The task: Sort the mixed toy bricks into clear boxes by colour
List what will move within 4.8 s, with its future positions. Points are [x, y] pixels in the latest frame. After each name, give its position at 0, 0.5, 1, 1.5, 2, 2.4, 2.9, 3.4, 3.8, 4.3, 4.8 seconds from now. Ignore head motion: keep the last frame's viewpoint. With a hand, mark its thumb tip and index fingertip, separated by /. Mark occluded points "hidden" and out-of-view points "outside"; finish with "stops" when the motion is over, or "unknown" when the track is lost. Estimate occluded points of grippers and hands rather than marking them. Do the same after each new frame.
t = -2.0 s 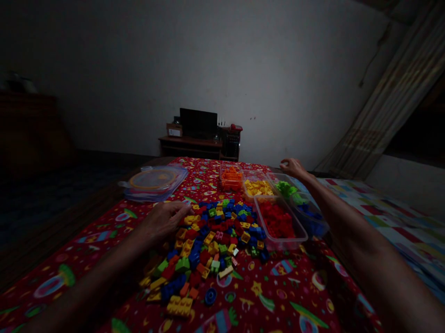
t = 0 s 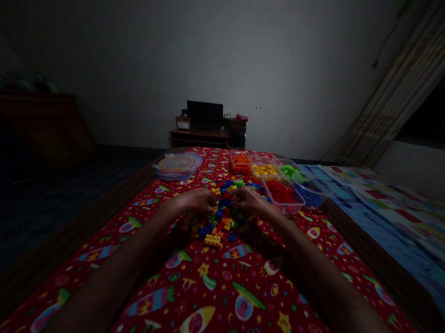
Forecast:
pile of mixed toy bricks: [222, 215] [222, 215] [222, 215] [222, 215] [222, 215] [222, 215] [222, 215] [222, 215] [222, 215] [222, 209] [233, 201]
handful of yellow bricks: hidden hidden [235, 188] [234, 188] [233, 188] [227, 192] [253, 173] [263, 170] hidden hidden hidden
left hand: [213, 211]/[211, 211] [215, 197]/[217, 195] [215, 192]/[219, 186] [214, 194]/[218, 192] [220, 190]/[220, 191] [229, 195]/[225, 179] [224, 180]/[225, 181] [214, 179]/[217, 179] [211, 187]/[212, 182] [223, 236]/[216, 203] [241, 198]/[236, 177]
right hand: [236, 203]/[230, 202] [241, 194]/[231, 195] [240, 192]/[231, 186] [238, 187]/[232, 184] [236, 188]/[231, 187] [229, 200]/[222, 189] [251, 176]/[248, 172] [267, 159]/[264, 159] [246, 189]/[243, 191] [239, 200]/[234, 191] [248, 191]/[242, 188]

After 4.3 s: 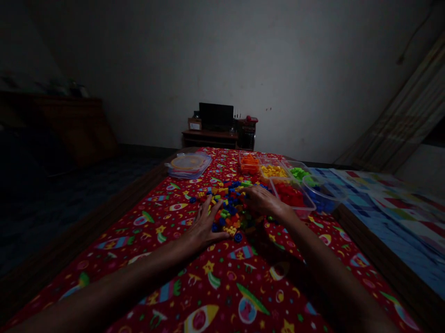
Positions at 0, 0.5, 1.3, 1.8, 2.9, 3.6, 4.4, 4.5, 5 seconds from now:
pile of mixed toy bricks: [229, 209] [240, 201] [237, 206] stops
handful of yellow bricks: hidden hidden [215, 195] [218, 188] [233, 188] [271, 169] hidden hidden hidden
handful of green bricks: hidden hidden hidden hidden hidden hidden [242, 177] [245, 172] [232, 175]
left hand: [229, 236]/[223, 202] [248, 198]/[243, 178] [212, 197]/[215, 191] [217, 192]/[215, 191] [235, 194]/[231, 171] [206, 177]/[206, 175] [230, 187]/[233, 185] [229, 187]/[232, 186] [216, 180]/[221, 179]
right hand: [246, 200]/[241, 191] [255, 192]/[250, 189] [250, 193]/[246, 188] [231, 188]/[229, 187] [227, 187]/[231, 192] [267, 160]/[269, 159] [247, 178]/[238, 180] [249, 174]/[244, 178] [231, 177]/[232, 177]

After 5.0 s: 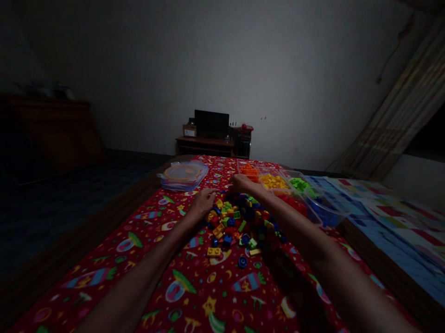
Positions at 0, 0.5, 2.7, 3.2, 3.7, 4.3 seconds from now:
handful of green bricks: [232, 187] [239, 188] [298, 178] hidden hidden hidden
left hand: [216, 193]/[220, 192] [216, 198]/[220, 196] [218, 197]/[219, 198] [214, 200]/[216, 194] [228, 205]/[230, 204] [223, 210]/[225, 210]
right hand: [232, 189]/[232, 189] [232, 191]/[238, 194] [293, 171]/[291, 170] [266, 186]/[258, 186] [255, 198]/[248, 197] [236, 221]/[234, 220]

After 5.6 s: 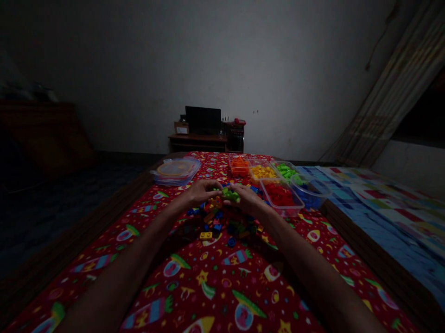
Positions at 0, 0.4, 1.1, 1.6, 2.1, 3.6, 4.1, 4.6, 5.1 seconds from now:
handful of green bricks: [228, 194] [235, 192] [262, 169] [286, 168] hidden hidden hidden hidden hidden
handful of green bricks: hidden hidden hidden hidden hidden hidden [229, 194] [245, 184] [235, 195]
left hand: [221, 193]/[222, 192] [222, 185]/[221, 167] [218, 183]/[219, 178] [215, 186]/[214, 184] [228, 200]/[228, 191] [222, 199]/[222, 199] [224, 199]/[224, 196] [214, 196]/[219, 189] [218, 211]/[219, 210]
right hand: [227, 184]/[228, 191] [229, 186]/[230, 190] [252, 169]/[258, 175] [282, 160]/[286, 157] [250, 181]/[246, 184] [235, 193]/[233, 194] [227, 200]/[227, 198] [242, 186]/[238, 185] [233, 197]/[237, 197]

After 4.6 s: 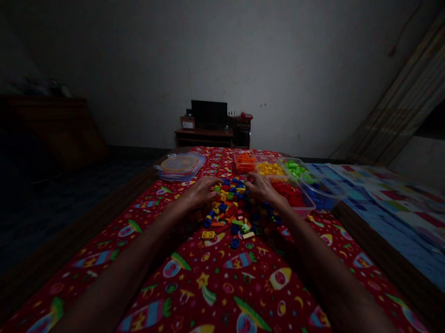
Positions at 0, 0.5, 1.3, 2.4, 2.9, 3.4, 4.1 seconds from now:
handful of green bricks: [251, 181] [240, 193] [246, 196] [312, 174] hidden hidden hidden
left hand: [218, 194]/[223, 186] [221, 209]/[223, 208] [230, 200]/[230, 197] [271, 249]/[281, 240] [252, 225]/[256, 215] [226, 196]/[227, 195] [211, 198]/[216, 195]
right hand: [247, 183]/[244, 183] [238, 195]/[242, 195] [243, 204]/[244, 202] [311, 172]/[310, 168] [279, 165]/[274, 165] [255, 183]/[248, 183] [236, 192]/[231, 194]

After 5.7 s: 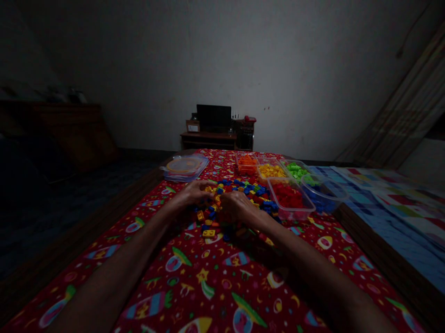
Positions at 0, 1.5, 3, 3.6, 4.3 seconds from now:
handful of yellow bricks: [211, 191] [271, 168] hidden hidden hidden
right hand: [225, 206]/[224, 210] [267, 157]/[269, 159] [247, 182]/[246, 177] [243, 197]/[236, 193] [236, 192]/[232, 190]

